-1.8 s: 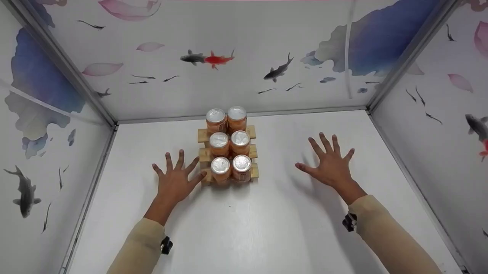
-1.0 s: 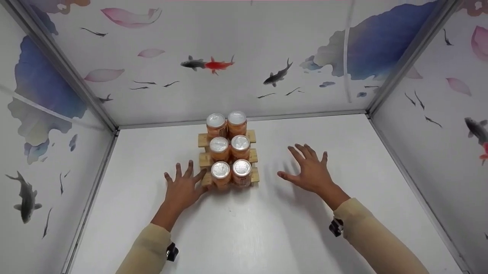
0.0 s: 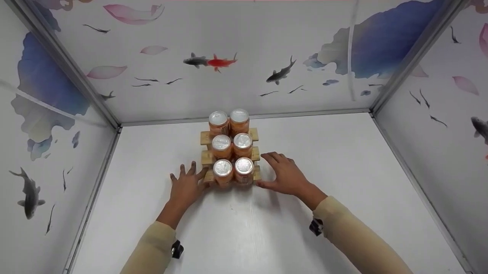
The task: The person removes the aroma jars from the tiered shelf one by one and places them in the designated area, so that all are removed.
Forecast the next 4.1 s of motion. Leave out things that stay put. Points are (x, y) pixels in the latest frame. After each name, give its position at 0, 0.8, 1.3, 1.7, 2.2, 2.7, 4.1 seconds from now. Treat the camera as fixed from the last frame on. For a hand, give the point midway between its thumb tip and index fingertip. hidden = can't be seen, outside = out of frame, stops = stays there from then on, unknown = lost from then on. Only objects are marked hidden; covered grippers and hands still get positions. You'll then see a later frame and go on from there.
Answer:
orange jar with silver lid: (244, 170) (244, 170) (244, 170) (246, 170) (260, 168) (276, 163) (281, 157)
right hand: (261, 169) (250, 170) (248, 170) (249, 170) (263, 168) (279, 163) (285, 157)

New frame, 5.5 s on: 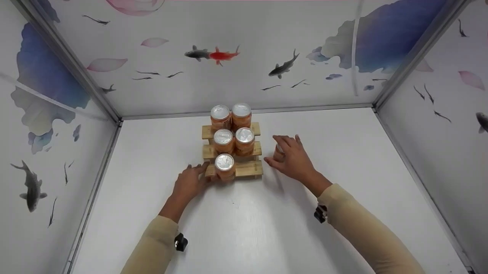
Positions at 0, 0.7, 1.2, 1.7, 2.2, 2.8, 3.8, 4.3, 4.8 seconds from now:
orange jar with silver lid: (225, 167) (225, 167) (225, 167) (225, 167) (225, 167) (225, 167) (241, 165) (254, 163) (268, 161)
right hand: (272, 149) (255, 162) (242, 168) (234, 169) (230, 167) (228, 166) (243, 164) (256, 163) (270, 161)

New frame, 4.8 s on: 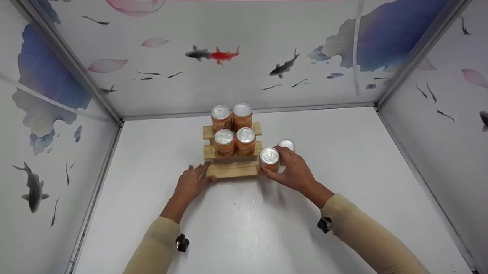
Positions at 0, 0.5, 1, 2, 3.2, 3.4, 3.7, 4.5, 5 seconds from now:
orange jar with silver lid: (269, 161) (278, 159) (285, 157) (301, 145) (306, 146) (305, 148) stops
right hand: (271, 161) (279, 159) (286, 157) (302, 145) (309, 145) (306, 147) stops

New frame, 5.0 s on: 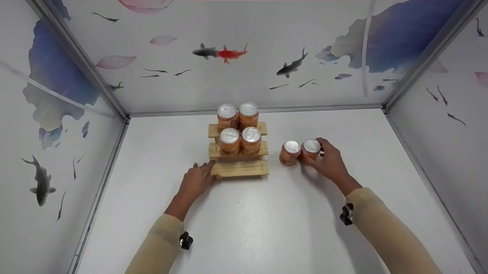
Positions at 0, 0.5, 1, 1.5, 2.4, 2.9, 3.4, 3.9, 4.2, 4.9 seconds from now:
orange jar with silver lid: (251, 140) (251, 140) (251, 140) (251, 140) (251, 140) (251, 140) (251, 140) (251, 140) (252, 141) (264, 138)
right hand: (311, 149) (315, 142) (300, 137) (281, 138) (265, 141) (257, 140) (255, 139) (254, 138) (255, 139) (267, 136)

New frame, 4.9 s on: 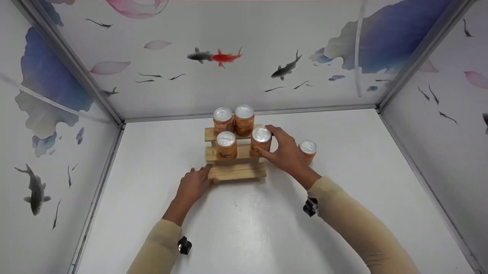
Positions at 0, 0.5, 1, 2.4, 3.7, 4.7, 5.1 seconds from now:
orange jar with silver lid: (261, 140) (273, 138) (285, 136) (321, 132) (330, 138) (326, 149) (326, 151)
right hand: (264, 138) (275, 136) (287, 134) (323, 130) (333, 136) (328, 146) (328, 147)

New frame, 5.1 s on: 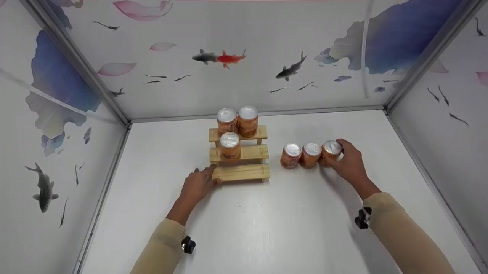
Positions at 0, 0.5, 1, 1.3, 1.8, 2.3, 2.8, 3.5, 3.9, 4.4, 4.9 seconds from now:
right hand: (333, 149) (332, 150) (333, 150) (334, 145) (324, 138) (298, 135) (272, 138) (249, 145) (239, 147) (236, 145) (234, 144)

